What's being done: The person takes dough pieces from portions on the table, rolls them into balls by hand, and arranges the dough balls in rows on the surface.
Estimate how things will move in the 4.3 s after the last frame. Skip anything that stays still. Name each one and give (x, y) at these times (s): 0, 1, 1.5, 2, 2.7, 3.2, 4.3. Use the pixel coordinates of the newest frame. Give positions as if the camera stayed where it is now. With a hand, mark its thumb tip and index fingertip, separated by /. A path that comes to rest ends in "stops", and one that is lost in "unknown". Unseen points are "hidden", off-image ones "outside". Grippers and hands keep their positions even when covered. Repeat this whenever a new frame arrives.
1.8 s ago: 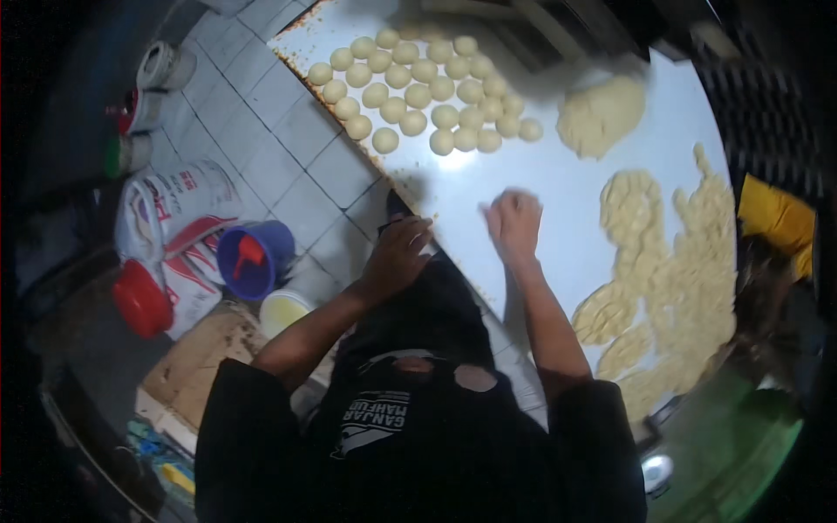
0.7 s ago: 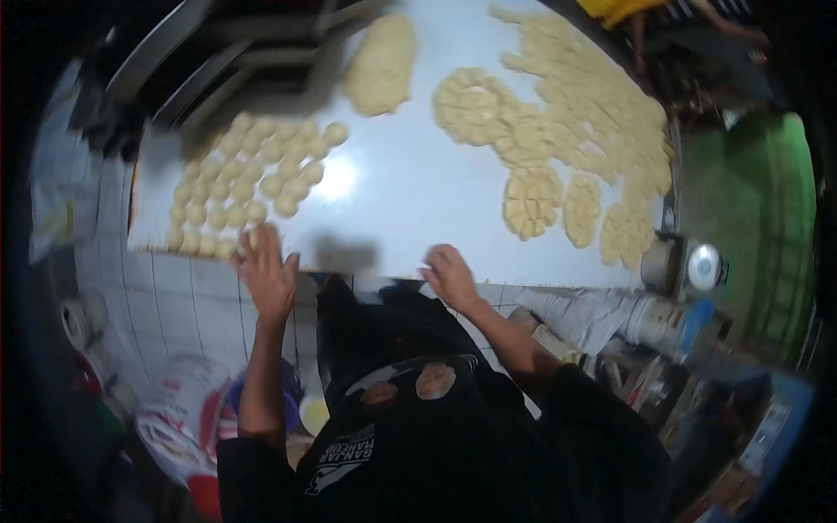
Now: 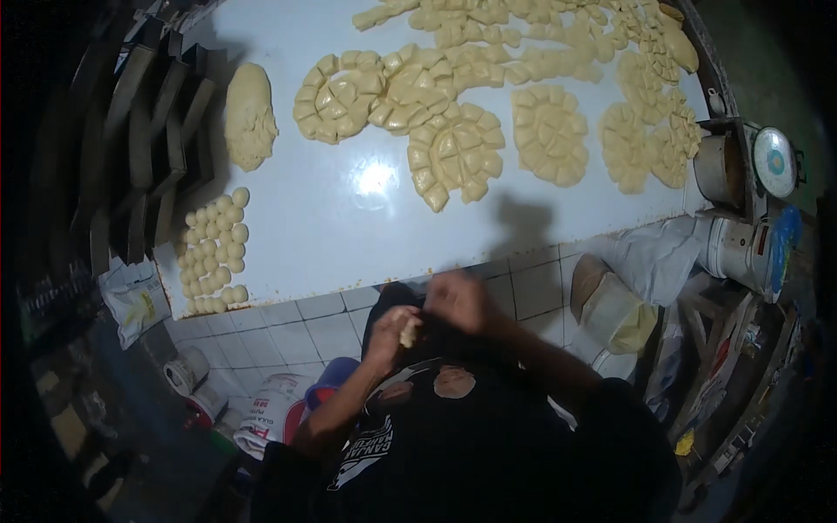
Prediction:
left hand: (403, 306)/(413, 304) (341, 249)/(339, 245) (318, 253)/(311, 249) (246, 138)/(246, 134) (349, 269)/(340, 266) (325, 243)/(317, 241) (335, 261)/(328, 259)
right hand: (441, 298)/(443, 288) (360, 238)/(364, 224) (352, 195)/(358, 190) (337, 255)/(339, 250) (360, 244)/(368, 239) (304, 148)/(312, 143) (372, 230)/(376, 219)

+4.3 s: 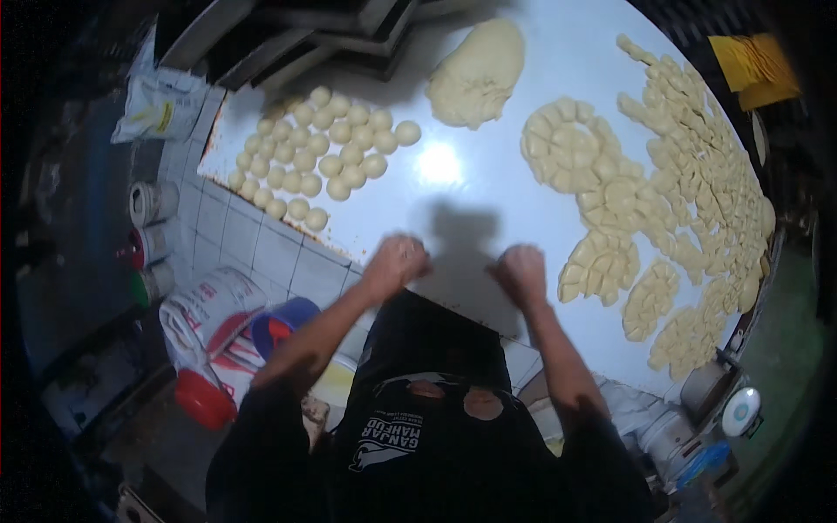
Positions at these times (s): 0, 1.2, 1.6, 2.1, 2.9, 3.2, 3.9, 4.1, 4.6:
dough ball: hidden hidden (446, 187) (406, 163) stops
left hand: (436, 265)/(429, 258) (421, 256)/(415, 231) (427, 264)/(421, 238) (432, 256)/(431, 234) (406, 284)/(416, 262) (452, 261)/(452, 244) (464, 252)/(458, 246) (434, 243)/(431, 237) (428, 264)/(433, 246)
right hand: (483, 262)/(494, 256) (461, 226)/(473, 221) (431, 199)/(451, 180) (547, 315)/(563, 314) (487, 308)/(491, 305) (487, 263)/(493, 261) (482, 257)/(492, 257) (500, 266)/(508, 264) (514, 108)/(521, 101)

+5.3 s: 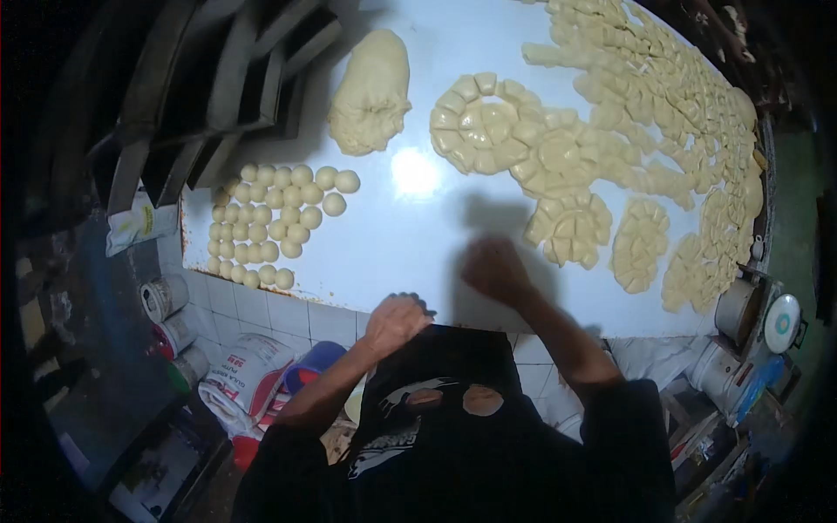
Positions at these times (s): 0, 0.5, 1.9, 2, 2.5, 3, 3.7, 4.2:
dough ball: hidden hidden hidden hidden hidden (440, 270) (428, 202) (397, 172)
left hand: (432, 314)/(425, 308) (441, 286)/(433, 278) (409, 265)/(392, 241) (406, 263)/(386, 242) (406, 261)/(381, 237) (395, 265)/(376, 242) (401, 268)/(387, 244) (398, 262)/(394, 244)
right hand: (467, 276)/(475, 271) (456, 263)/(463, 260) (420, 244)/(426, 233) (434, 265)/(438, 253) (427, 221)/(432, 216) (444, 244)/(423, 238) (413, 219)/(425, 197) (531, 285)/(541, 267)

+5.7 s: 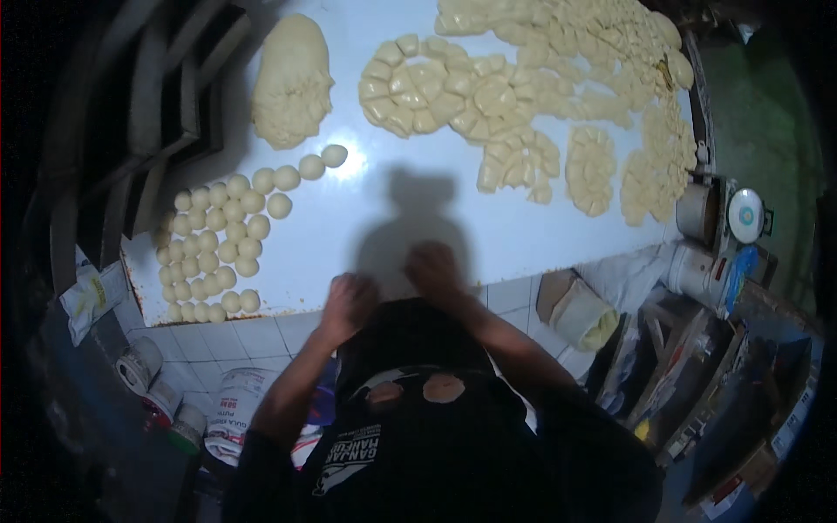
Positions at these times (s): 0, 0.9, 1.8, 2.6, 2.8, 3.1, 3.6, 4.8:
dough ball: hidden hidden hidden (416, 198) (307, 199) stops
dough ball: hidden hidden hidden hidden hidden hidden (406, 230) (336, 191)
left hand: (372, 284)/(366, 279) (361, 240)/(348, 237) (395, 249)/(385, 245) (382, 261)/(377, 249) (402, 268)/(389, 246) (351, 279)/(333, 265) (358, 266)/(344, 252) (457, 274)/(446, 261)
right hand: (405, 266)/(409, 255) (400, 209)/(407, 197) (409, 228)/(419, 220) (416, 200)/(412, 183) (334, 223)/(335, 190) (363, 234)/(369, 221) (405, 248)/(398, 229) (532, 187)/(546, 177)

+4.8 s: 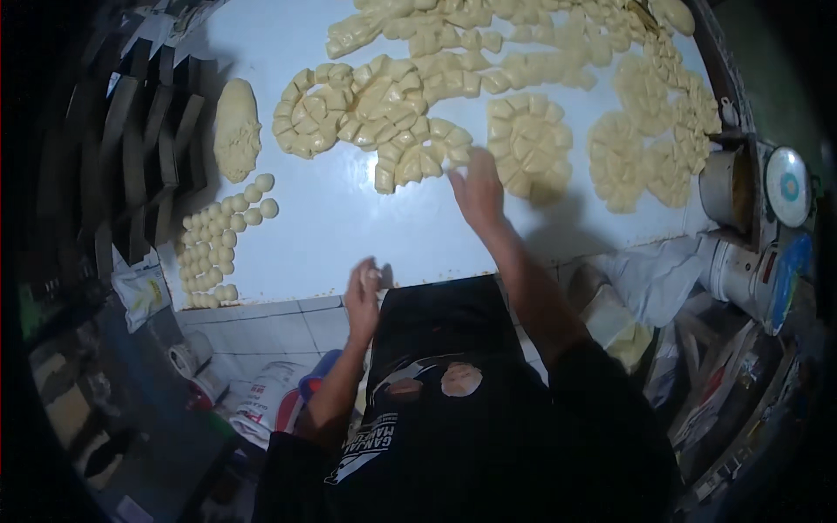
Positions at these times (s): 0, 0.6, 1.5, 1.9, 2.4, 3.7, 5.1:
dough ball: hidden hidden hidden (313, 223) hidden hidden (243, 240)
dough ball: (374, 275) hidden hidden hidden hidden hidden (310, 243)
left hand: (374, 276)/(372, 265) (366, 274)/(359, 266) (315, 256)/(307, 250) (238, 174)/(234, 163) (340, 268)/(329, 268) (309, 253)/(300, 247) (267, 312)/(253, 306)
right hand: (455, 182)/(470, 169) (377, 246)/(385, 235) (303, 176)/(302, 165) (281, 209)/(286, 209) (364, 254)/(370, 243) (354, 221)/(358, 215) (315, 252)/(310, 243)

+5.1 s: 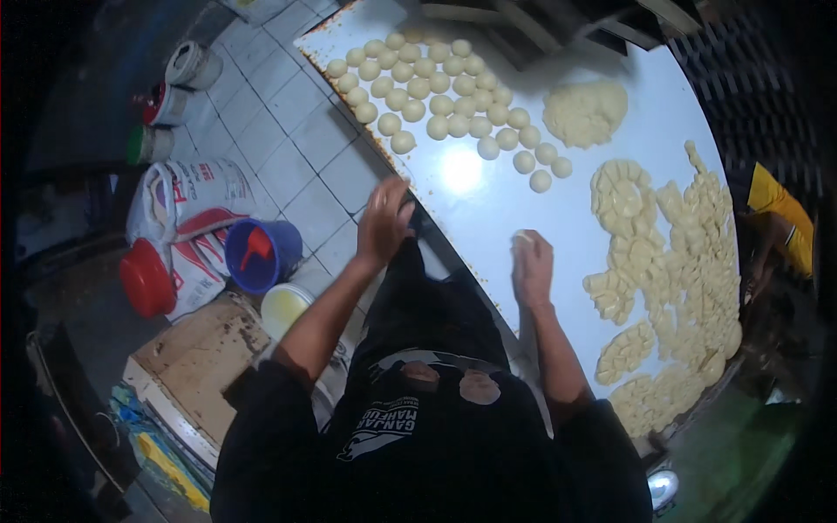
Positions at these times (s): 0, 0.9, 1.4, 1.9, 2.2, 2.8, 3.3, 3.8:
dough ball: (523, 239) (421, 133) (414, 131) stops
dough piece: hidden hidden (593, 306) (488, 259) hidden hidden hidden (447, 221)
left hand: (409, 207)/(409, 187) (432, 172)/(442, 145) (537, 325)/(534, 317) (487, 268)/(493, 253) (504, 217)/(514, 199) (474, 226)/(472, 220) (497, 234)/(499, 229) (458, 241)/(465, 229)
right hand: (510, 243)/(516, 234) (515, 298)/(526, 291) (573, 317)/(589, 311) (547, 299)/(561, 299) (509, 276)/(524, 274) (507, 263)/(521, 264) (516, 254)/(524, 253) (535, 253)/(540, 249)

